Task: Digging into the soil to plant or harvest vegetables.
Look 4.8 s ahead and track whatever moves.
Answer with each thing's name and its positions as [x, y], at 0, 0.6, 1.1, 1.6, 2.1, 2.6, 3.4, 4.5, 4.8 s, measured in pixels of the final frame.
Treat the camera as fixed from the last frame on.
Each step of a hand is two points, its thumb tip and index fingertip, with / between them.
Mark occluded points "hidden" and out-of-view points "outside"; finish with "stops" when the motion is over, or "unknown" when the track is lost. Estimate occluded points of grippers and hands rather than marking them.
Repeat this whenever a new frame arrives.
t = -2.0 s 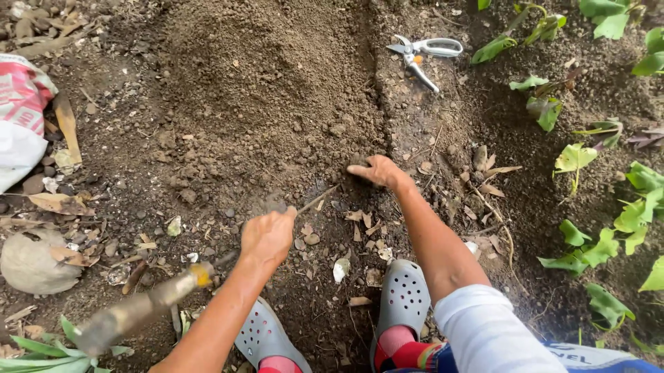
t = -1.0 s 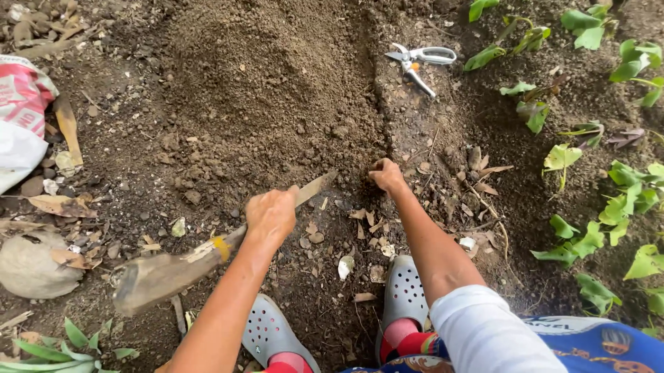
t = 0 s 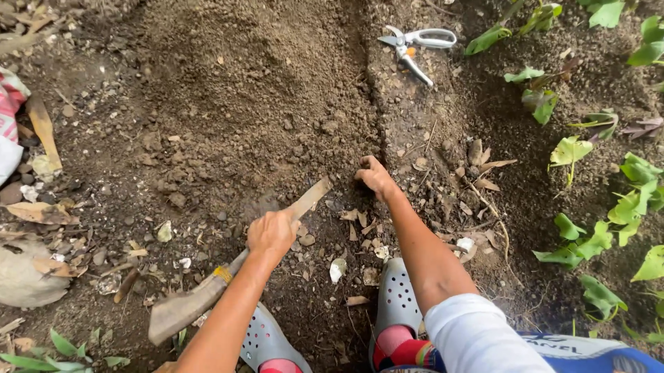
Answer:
machete with wooden handle and yellow band: [233, 266] [230, 184] [206, 272] [269, 185] [222, 271] [250, 185] [234, 243] [238, 266] [203, 174]
left hand: [295, 224]/[292, 216] [304, 201]/[298, 200] [274, 233]/[277, 229] [317, 196]/[310, 188] [279, 231]/[278, 219] [314, 189]/[309, 186] [297, 209]/[298, 197] [300, 225]/[303, 220] [294, 195]/[287, 192]
right hand: [357, 177]/[358, 164] [349, 177]/[354, 167] [349, 189]/[358, 175] [352, 174]/[354, 173] [359, 165]/[361, 163] [354, 178]/[369, 157] [349, 176]/[360, 150] [366, 152]/[364, 145] [366, 152]/[364, 147]

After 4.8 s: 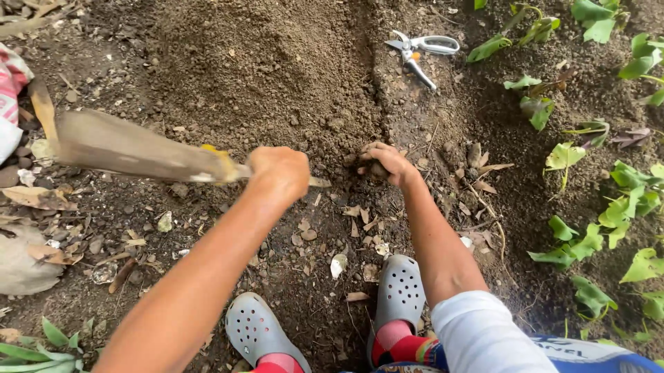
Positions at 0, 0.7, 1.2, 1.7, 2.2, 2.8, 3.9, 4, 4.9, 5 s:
machete with wooden handle and yellow band: [211, 167] [209, 265] [200, 168] [209, 240] [237, 185] [257, 193] [293, 211] [278, 201] [255, 218] [256, 219]
left hand: [298, 190]/[291, 187] [272, 230]/[272, 213] [286, 174]/[283, 177] [274, 208]/[272, 207] [303, 176]/[299, 178] [309, 175]/[309, 182] [331, 185]/[332, 188] [323, 176]/[322, 181] [309, 186]/[305, 180] [310, 187]/[307, 180]
right hand: [364, 154]/[361, 150] [358, 167]/[362, 161] [366, 145]/[366, 142] [385, 145]/[374, 143] [383, 152]/[376, 148] [369, 142]/[372, 146] [372, 166]/[369, 175] [373, 171]/[370, 176] [425, 94]/[425, 84] [392, 136]/[402, 115]

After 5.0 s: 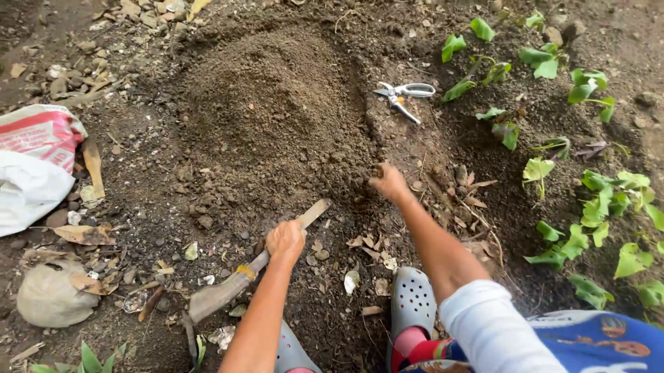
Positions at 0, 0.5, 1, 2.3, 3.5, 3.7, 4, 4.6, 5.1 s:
machete with wooden handle and yellow band: [255, 265] [256, 268] [235, 242] [268, 254] [244, 228] [274, 265] [244, 282] [250, 252] [256, 268]
left hand: [303, 232]/[300, 226] [297, 231]/[298, 231] [291, 213]/[293, 218] [309, 226]/[309, 229] [301, 219]/[297, 220] [311, 234]/[307, 235] [291, 247]/[285, 246] [291, 226]/[292, 231] [301, 238]/[300, 236]
right hand: [369, 182]/[375, 166] [349, 210]/[353, 185] [352, 168]/[360, 163] [364, 168]/[363, 159] [345, 167]/[349, 167] [353, 187]/[356, 183] [346, 214]/[348, 221] [435, 111]/[418, 108] [338, 197]/[351, 179]

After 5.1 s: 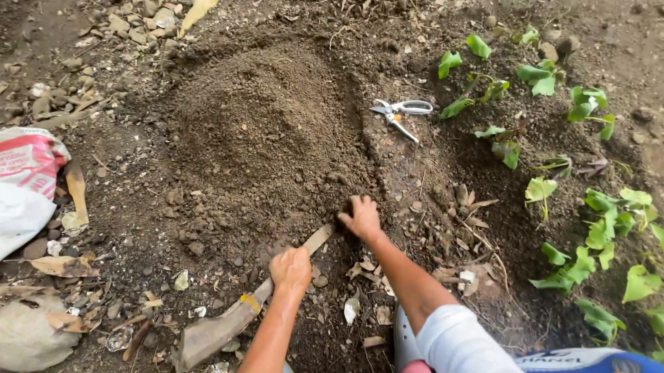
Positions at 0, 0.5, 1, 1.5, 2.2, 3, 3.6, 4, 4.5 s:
machete with wooden handle and yellow band: [257, 296] [253, 293] [228, 270] [272, 306] [272, 318] [239, 296] [281, 293] [271, 277] [255, 290]
left hand: [304, 262]/[303, 260] [293, 261]/[297, 265] [290, 248]/[293, 247] [313, 272]/[316, 275] [322, 273]/[320, 270] [302, 263]/[304, 264] [320, 257]/[322, 261] [320, 256]/[320, 256] [304, 245]/[312, 245]
right hand: [341, 217]/[353, 199] [349, 231]/[347, 216] [370, 174]/[367, 182] [366, 199]/[363, 197] [347, 226]/[345, 205] [345, 221]/[345, 207] [371, 195]/[366, 199] [363, 192]/[359, 192] [369, 189]/[371, 193]

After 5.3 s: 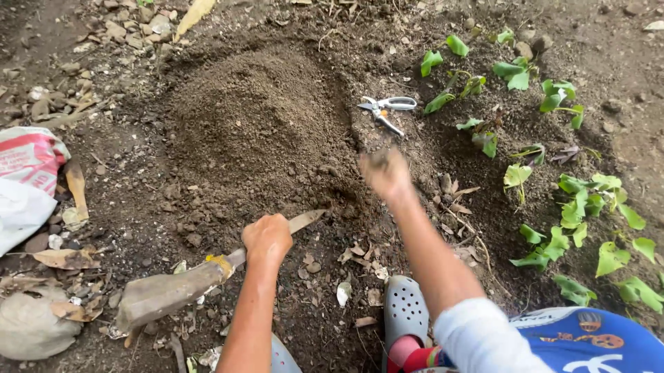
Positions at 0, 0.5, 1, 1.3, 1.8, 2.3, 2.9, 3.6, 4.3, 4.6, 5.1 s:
machete with wooden handle and yellow band: [226, 263] [219, 270] [217, 275] [207, 269] [231, 251] [228, 268] [240, 273] [237, 255] [235, 270] [227, 269] [237, 259]
left hand: [277, 236]/[280, 235] [271, 241]/[274, 242] [271, 241]/[273, 242] [274, 241]/[273, 245] [289, 249]/[282, 244] [279, 224]/[281, 224] [289, 227]/[297, 230] [294, 244]/[289, 242] [289, 243]/[290, 246] [287, 243]/[289, 245] [293, 248]/[288, 246]
right hand: [385, 144]/[376, 145] [349, 203]/[344, 194] [333, 204]/[338, 200] [328, 226]/[332, 215] [335, 195]/[336, 202] [361, 185]/[354, 190] [365, 183]/[359, 190] [359, 180]/[355, 180] [315, 188]/[312, 156] [325, 206]/[318, 190] [340, 183]/[339, 179]

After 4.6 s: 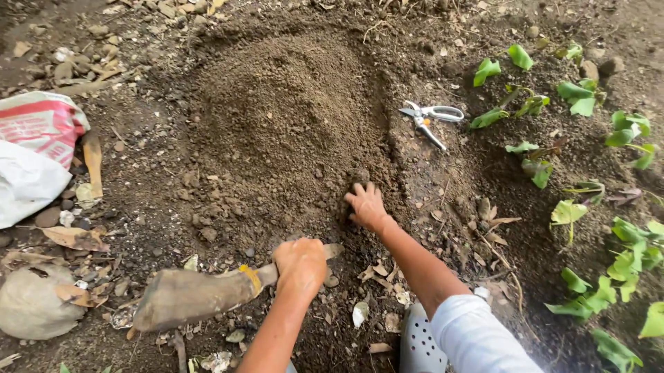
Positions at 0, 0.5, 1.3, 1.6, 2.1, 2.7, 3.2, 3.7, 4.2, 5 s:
machete with wooden handle and yellow band: [248, 281] [259, 270] [242, 285] [264, 300] [255, 318] [345, 194] [328, 176] [268, 262] [252, 304] [277, 207]
left hand: [315, 261]/[315, 262] [320, 267]/[314, 263] [322, 265]/[322, 262] [322, 274]/[322, 276] [322, 285]/[324, 278] [365, 232]/[357, 226] [348, 223]/[340, 218] [330, 257]/[326, 255] [318, 282]/[319, 273] [339, 242]/[328, 235]
right hand: [353, 217]/[348, 198] [374, 197]/[373, 191] [372, 204]/[365, 194] [365, 208]/[377, 213] [371, 237]/[365, 228] [369, 223]/[370, 215] [368, 243]/[362, 218] [361, 263]/[355, 225] [367, 245]/[364, 225] [374, 253]/[370, 226]

